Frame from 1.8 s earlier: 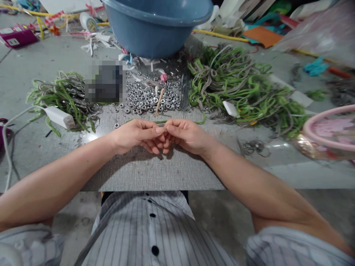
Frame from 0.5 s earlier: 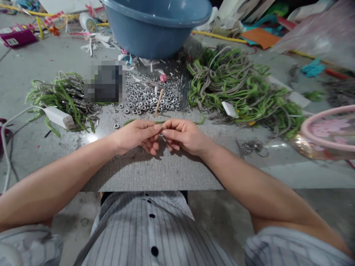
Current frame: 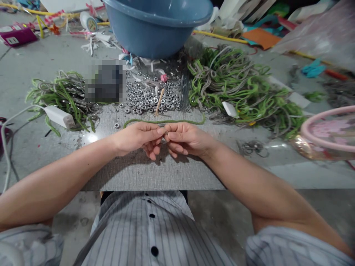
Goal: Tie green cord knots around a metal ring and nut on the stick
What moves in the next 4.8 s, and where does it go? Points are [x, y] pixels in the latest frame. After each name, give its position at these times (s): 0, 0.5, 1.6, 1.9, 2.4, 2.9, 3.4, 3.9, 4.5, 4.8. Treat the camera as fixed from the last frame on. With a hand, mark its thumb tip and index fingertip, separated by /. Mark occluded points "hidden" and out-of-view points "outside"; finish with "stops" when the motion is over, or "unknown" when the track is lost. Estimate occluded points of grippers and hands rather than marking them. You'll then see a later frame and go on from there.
left hand: [172, 131]/[159, 144] [176, 138]/[156, 149] [172, 130]/[161, 144] [173, 131]/[163, 145] [175, 139]/[156, 152] [172, 132]/[164, 142] [173, 131]/[163, 146] [174, 134]/[152, 147] [173, 137]/[166, 152] [176, 138]/[157, 152]
right hand: [166, 135]/[166, 141] [168, 138]/[172, 145] [167, 131]/[168, 145] [167, 132]/[168, 147] [167, 141]/[151, 153] [170, 127]/[168, 143] [167, 132]/[167, 149] [167, 135]/[170, 151] [167, 134]/[177, 150] [167, 136]/[175, 151]

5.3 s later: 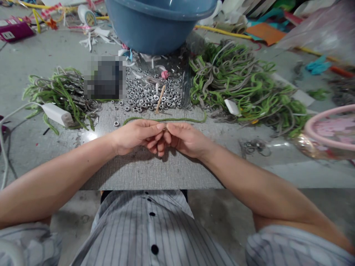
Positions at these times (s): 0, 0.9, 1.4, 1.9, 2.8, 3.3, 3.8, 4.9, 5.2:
green cord: [165, 120] [165, 120] [165, 120] [165, 120] [165, 120] [163, 120] [165, 117] [166, 86] [175, 93]
gray cord: [164, 124] [164, 124] [164, 124] [164, 124] [164, 124] [164, 124] [166, 123] [167, 143] [160, 148]
metal key ring: [165, 129] [164, 122] [164, 121] [165, 121] [162, 123] [154, 116] [159, 113] [137, 83] [152, 93]
left hand: [174, 125]/[162, 144] [170, 126]/[161, 134] [176, 132]/[170, 148] [169, 130]/[164, 132] [159, 128]/[155, 134] [154, 118]/[149, 123] [158, 123]/[154, 126] [136, 85]/[131, 93] [150, 96]/[143, 103]
right hand: [170, 124]/[167, 144] [171, 117]/[167, 133] [172, 119]/[174, 147] [172, 121]/[171, 134] [162, 125]/[164, 126] [169, 118]/[168, 118] [170, 117]/[168, 121] [174, 114]/[171, 130] [165, 129]/[163, 142]

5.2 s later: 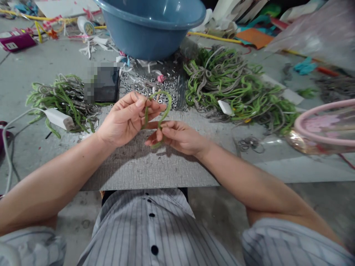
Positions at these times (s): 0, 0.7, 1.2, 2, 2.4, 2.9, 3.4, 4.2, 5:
green cord: [168, 96] [156, 110] [138, 102] [138, 105] [158, 98] [163, 128] [156, 128] [155, 132] [124, 112]
gray cord: [158, 147] [142, 152] [160, 153] [159, 155] [158, 148] [158, 148] [158, 148] [158, 148] [163, 140]
metal key ring: [149, 97] [146, 102] [116, 72] [113, 71] [147, 105] [157, 120] [157, 119] [158, 122] [115, 69]
left hand: [147, 99]/[140, 106] [149, 102]/[139, 108] [133, 86]/[121, 91] [131, 86]/[116, 90] [149, 107]/[139, 111] [160, 129]/[153, 132] [156, 123]/[153, 127] [155, 125]/[151, 130] [122, 83]/[122, 92]
right hand: [162, 130]/[160, 142] [156, 134]/[153, 142] [161, 127]/[160, 139] [158, 133]/[163, 147] [162, 120]/[159, 119] [160, 127]/[151, 122] [158, 124]/[160, 126] [161, 125]/[161, 129] [165, 127]/[164, 127]

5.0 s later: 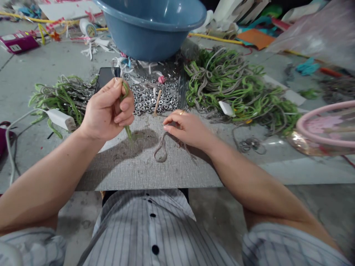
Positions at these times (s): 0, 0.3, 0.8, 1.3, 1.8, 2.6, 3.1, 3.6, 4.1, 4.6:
green cord: [125, 112] [134, 120] [141, 138] [133, 141] [133, 141] [120, 139] [134, 128] [136, 132] [149, 125] [156, 124]
gray cord: [164, 140] [162, 140] [166, 122] [179, 111] [194, 95] [204, 124] [187, 130] [181, 112] [181, 118] [162, 124]
metal key ring: [117, 70] [146, 105] [157, 125] [156, 118] [156, 119] [147, 115] [153, 109] [154, 109] [156, 114] [158, 120]
left hand: [123, 84]/[123, 93] [143, 105]/[142, 114] [159, 128]/[154, 133] [155, 120]/[150, 125] [156, 122]/[149, 128] [144, 120]/[141, 126] [149, 112]/[147, 119] [156, 116]/[152, 122] [155, 118]/[149, 124] [158, 123]/[152, 132]
right hand: [166, 128]/[165, 128] [164, 133]/[167, 136] [163, 122]/[164, 126] [198, 93]/[196, 115] [213, 83]/[194, 97] [217, 82]/[207, 89] [198, 102]/[191, 109] [196, 114]/[186, 118] [197, 109]/[190, 116] [160, 127]/[153, 124]

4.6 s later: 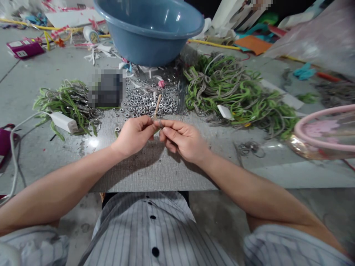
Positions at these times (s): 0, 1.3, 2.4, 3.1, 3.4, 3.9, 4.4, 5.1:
green cord: [156, 127] [159, 121] [166, 127] [166, 132] [166, 134] [166, 130] [168, 132] [169, 129]
gray cord: [161, 127] [159, 132] [157, 140] [158, 139] [159, 142] [160, 138] [158, 141] [160, 138]
left hand: [158, 126]/[152, 135] [159, 120]/[150, 128] [162, 130]/[156, 133] [160, 132]/[157, 136] [160, 135]/[154, 138] [158, 132]/[156, 136] [167, 134]/[156, 139] [167, 128]/[157, 135]
right hand: [160, 130]/[153, 127] [161, 134]/[154, 127] [166, 130]/[164, 123] [165, 133]/[157, 132] [164, 136]/[160, 141] [166, 132]/[166, 140] unknown

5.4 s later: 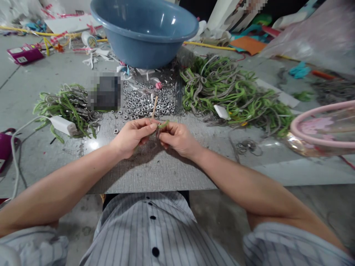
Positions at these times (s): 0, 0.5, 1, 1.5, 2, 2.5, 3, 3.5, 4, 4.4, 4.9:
green cord: [163, 126] [162, 124] [162, 123] [160, 124] [155, 118] [157, 122] [159, 118] [151, 126] [151, 133] [155, 134] [152, 123]
gray cord: [156, 137] [155, 137] [157, 137] [161, 141] [150, 137] [149, 149] [147, 148] [147, 152] [145, 161] [147, 161] [150, 150]
metal key ring: [157, 127] [155, 128] [155, 127] [155, 129] [147, 123] [149, 123] [152, 118] [155, 122] [155, 129] [157, 124] [155, 109]
left hand: [160, 126]/[152, 133] [156, 125]/[147, 131] [158, 127]/[149, 133] [158, 127]/[148, 133] [145, 121]/[141, 128] [144, 125]/[141, 131] [148, 123]/[145, 129] [154, 130]/[150, 134] [155, 138]/[144, 142] [153, 138]/[146, 144] [151, 134]/[143, 141]
right hand: [155, 137]/[160, 136] [157, 133]/[161, 133] [158, 133]/[161, 133] [159, 133]/[160, 132] [154, 142]/[150, 145] [149, 156]/[148, 158] [156, 121]/[157, 117] [154, 118]/[158, 127] [153, 121]/[159, 130] [155, 119]/[161, 129] [155, 104]/[160, 114]

